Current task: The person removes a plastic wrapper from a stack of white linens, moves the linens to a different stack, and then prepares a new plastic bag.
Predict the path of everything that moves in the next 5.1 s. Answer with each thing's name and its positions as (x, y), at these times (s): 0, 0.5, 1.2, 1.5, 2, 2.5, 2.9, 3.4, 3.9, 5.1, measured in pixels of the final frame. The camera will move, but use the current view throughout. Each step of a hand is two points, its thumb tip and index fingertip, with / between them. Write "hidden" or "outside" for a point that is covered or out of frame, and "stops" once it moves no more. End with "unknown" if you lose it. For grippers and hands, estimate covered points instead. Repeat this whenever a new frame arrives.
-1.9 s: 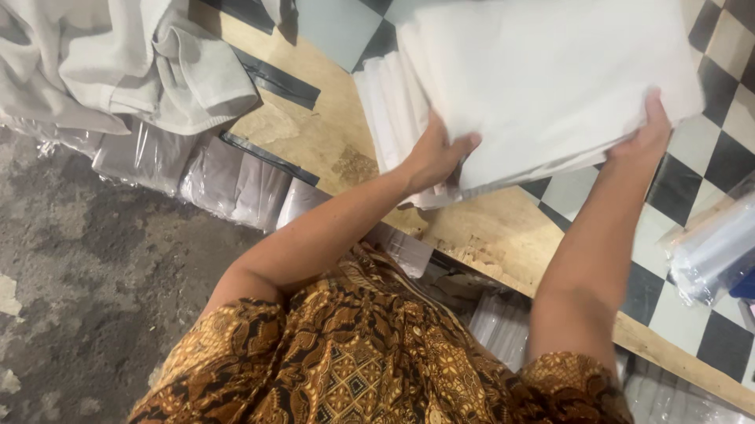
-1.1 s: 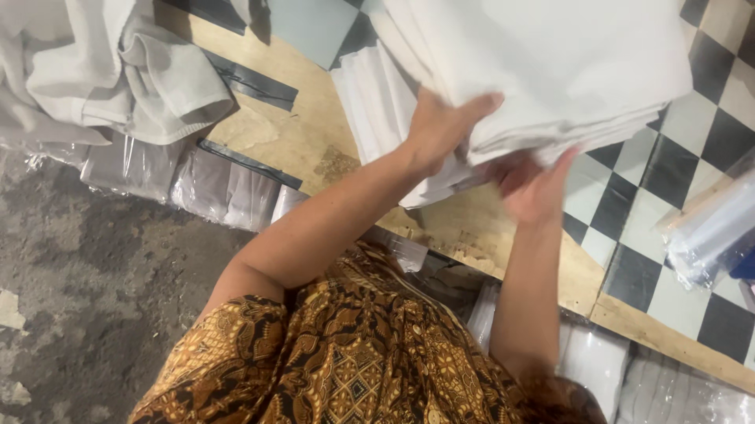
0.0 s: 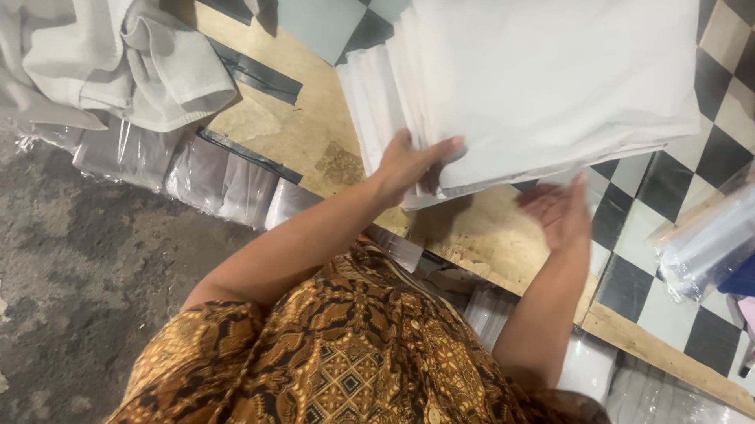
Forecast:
stack of folded white linens: (537, 92) (546, 88) (512, 108) (530, 90) (522, 94) (534, 87) (532, 86) (519, 75) outside (549, 35)
left hand: (457, 140)/(432, 136) (491, 118)/(461, 98) (423, 153)/(390, 158) (465, 124)/(434, 128) (428, 144)/(392, 118) (435, 117)/(432, 136) (406, 122)/(398, 139) (415, 117)/(383, 111) outside (386, 162)/(378, 138)
right hand: (586, 176)/(537, 187) (646, 123)/(630, 101) (573, 178)/(551, 167) (558, 179)/(502, 152) (600, 132)/(582, 112) (507, 185)/(443, 189) (631, 130)/(598, 96) (547, 151)/(528, 134) (524, 85)/(522, 88) (483, 205)/(489, 185)

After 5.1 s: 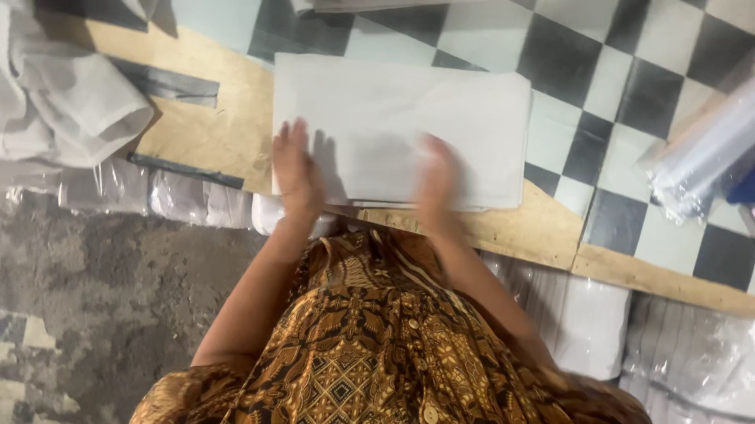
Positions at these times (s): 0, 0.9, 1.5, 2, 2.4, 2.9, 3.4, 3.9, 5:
folded white linen: (399, 134) (399, 126) (382, 124) (382, 124) hidden hidden hidden hidden hidden
folded white linen: hidden hidden outside (396, 63) (392, 128) (383, 122) (383, 122) (383, 122) hidden
folded white linen: hidden hidden hidden hidden hidden hidden hidden outside (388, 128)
left hand: (316, 144)/(301, 120) (307, 31)/(286, 11) outside (268, 118)/(255, 89) (284, 137)/(269, 125) (332, 110)/(327, 75) outside outside (275, 126)/(264, 105)
right hand: (429, 168)/(432, 146) (482, 162)/(515, 144) (517, 101)/(511, 89) (523, 132)/(535, 111) (508, 174)/(528, 161) (361, 148)/(363, 114) (475, 110)/(508, 89) (479, 113)/(505, 95) (520, 163)/(531, 154)

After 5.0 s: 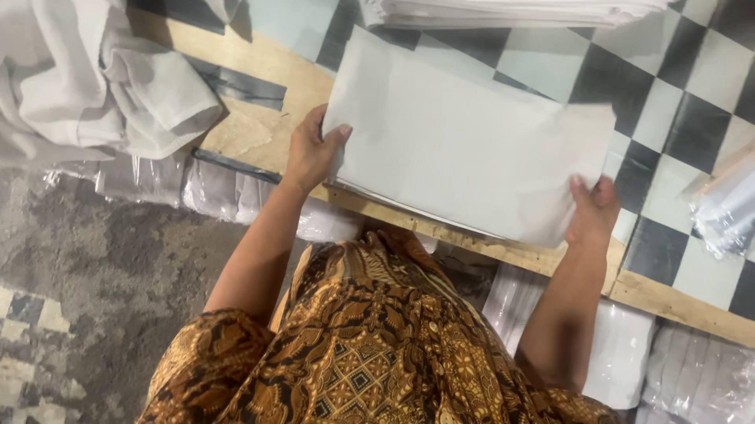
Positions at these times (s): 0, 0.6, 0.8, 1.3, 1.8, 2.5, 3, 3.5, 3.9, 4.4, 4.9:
folded white linen: hidden hidden hidden outside (439, 37) (466, 132) (472, 134) (707, 141) (666, 158) (681, 156) (681, 156)
folded white linen: hidden hidden hidden hidden hidden hidden hidden hidden outside outside (478, 86)
left hand: (346, 129)/(335, 107) (400, 125)/(388, 79) (389, 95)/(365, 55) outside (360, 80)/(355, 57) (340, 126)/(336, 115) (350, 138)/(334, 114) (593, 55)/(604, 8) outside outside (342, 122)/(341, 89)
right hand: (574, 181)/(584, 173) (436, 160)/(452, 117) (554, 131)/(596, 110) (555, 137)/(596, 119) (577, 55)/(569, 46) (587, 184)/(591, 179) (582, 195)/(585, 189) (737, 268)/outside (663, 269)/(671, 271) (567, 118)/(531, 106) (609, 154)/(605, 133)

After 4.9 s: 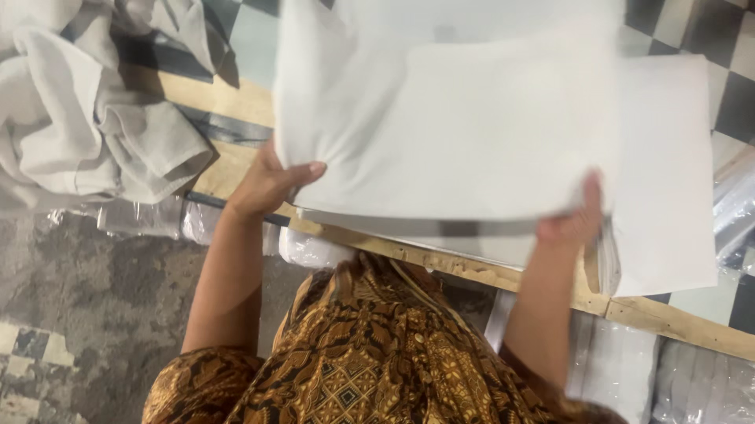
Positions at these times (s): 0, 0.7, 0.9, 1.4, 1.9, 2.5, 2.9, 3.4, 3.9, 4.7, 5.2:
folded white linen: (448, 127) (456, 178) (452, 190) stops
folded white linen: hidden hidden hidden hidden (472, 19) (426, 75) (453, 131) (450, 169) (678, 160) (667, 178) (667, 178)
folded white linen: hidden hidden hidden hidden hidden hidden hidden hidden hidden (513, 15) (437, 82)
left hand: (321, 165)/(321, 133) (330, 187)/(310, 163) (333, 169)/(333, 137) (365, 154)/(350, 113) outside/(353, 4) (367, 95)/(353, 53) (316, 173)/(308, 137) (346, 188)/(333, 145) (493, 37)/(485, 27) (458, 19)/outside (368, 120)/(372, 113)
right hand: (586, 181)/(582, 159) (558, 231)/(577, 222) (514, 195)/(552, 175) (523, 170)/(552, 139) (536, 165)/(570, 140) (561, 90)/(540, 79) (602, 181)/(611, 171) (572, 211)/(597, 200) (717, 284)/(738, 285) (588, 163)/(548, 147) (539, 54)/(505, 52)

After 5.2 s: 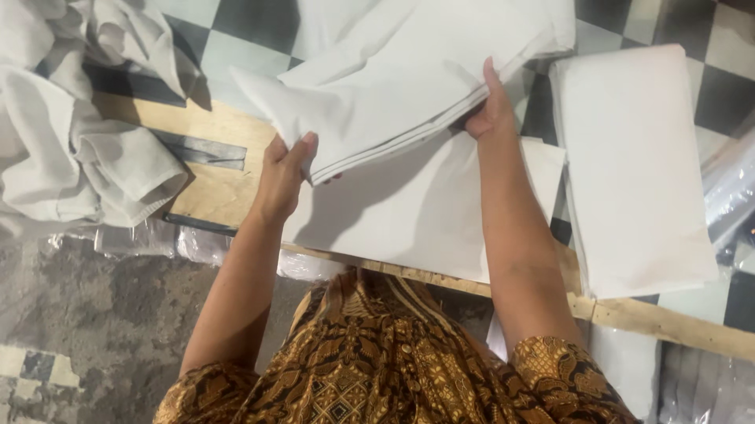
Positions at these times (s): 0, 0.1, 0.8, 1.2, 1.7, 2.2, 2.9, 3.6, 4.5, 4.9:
stack of folded white linens: (519, 29) (519, 29) (450, 20) (449, 28) (424, 24) stops
folded white linen: (389, 94) (391, 87) (455, 1) (456, 10) (499, 70) (412, 128) (350, 196) (425, 188) stops
left hand: (313, 136)/(320, 128) (313, 123)/(321, 118) (352, 33)/(345, 20) (345, 39)/(341, 23) (436, 147)/(425, 123) (407, 152)/(393, 138) (307, 241)/(319, 217) (284, 188)/(279, 167) (325, 185)/(320, 148) (336, 176)/(325, 138)
right hand: (493, 59)/(463, 60) (497, 53)/(467, 51) (574, 17)/(565, 27) outside/(596, 7) (504, 77)/(491, 81) (514, 224)/(542, 206) (470, 127)/(439, 117) (550, 255)/(553, 238) (353, 202)/(371, 159) (534, 184)/(572, 173)

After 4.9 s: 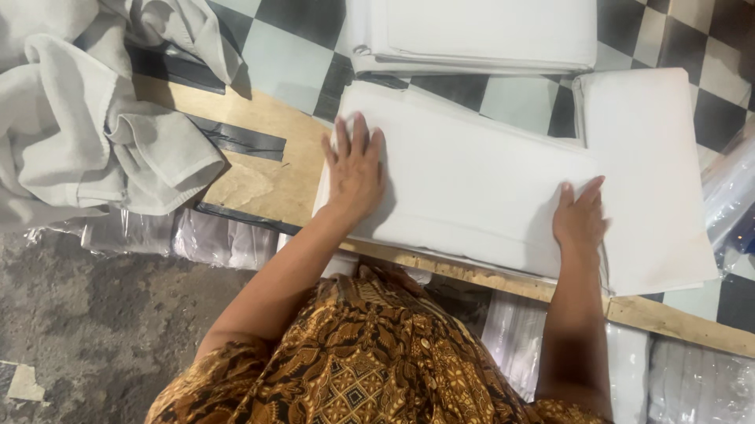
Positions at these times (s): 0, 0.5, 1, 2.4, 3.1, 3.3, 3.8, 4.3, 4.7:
folded white linen: (484, 26) (484, 26) (484, 26) outside (454, 176) (476, 160) (458, 185) (468, 178) (473, 185)
left hand: (386, 165)/(378, 127) (418, 144)/(396, 100) (414, 143)/(394, 98) (415, 143)/(394, 101) (418, 68)/(438, 73) (388, 70)/(416, 80) (363, 174)/(362, 153) (347, 186)/(326, 143) (400, 157)/(390, 113)
right hand: (566, 182)/(599, 172) (413, 14)/(421, 6) (218, 223)/(200, 226) outside (588, 231)/(543, 202) (634, 244)/(621, 221) (585, 228)/(618, 216) (589, 217)/(618, 206) (425, 188)/(445, 145)

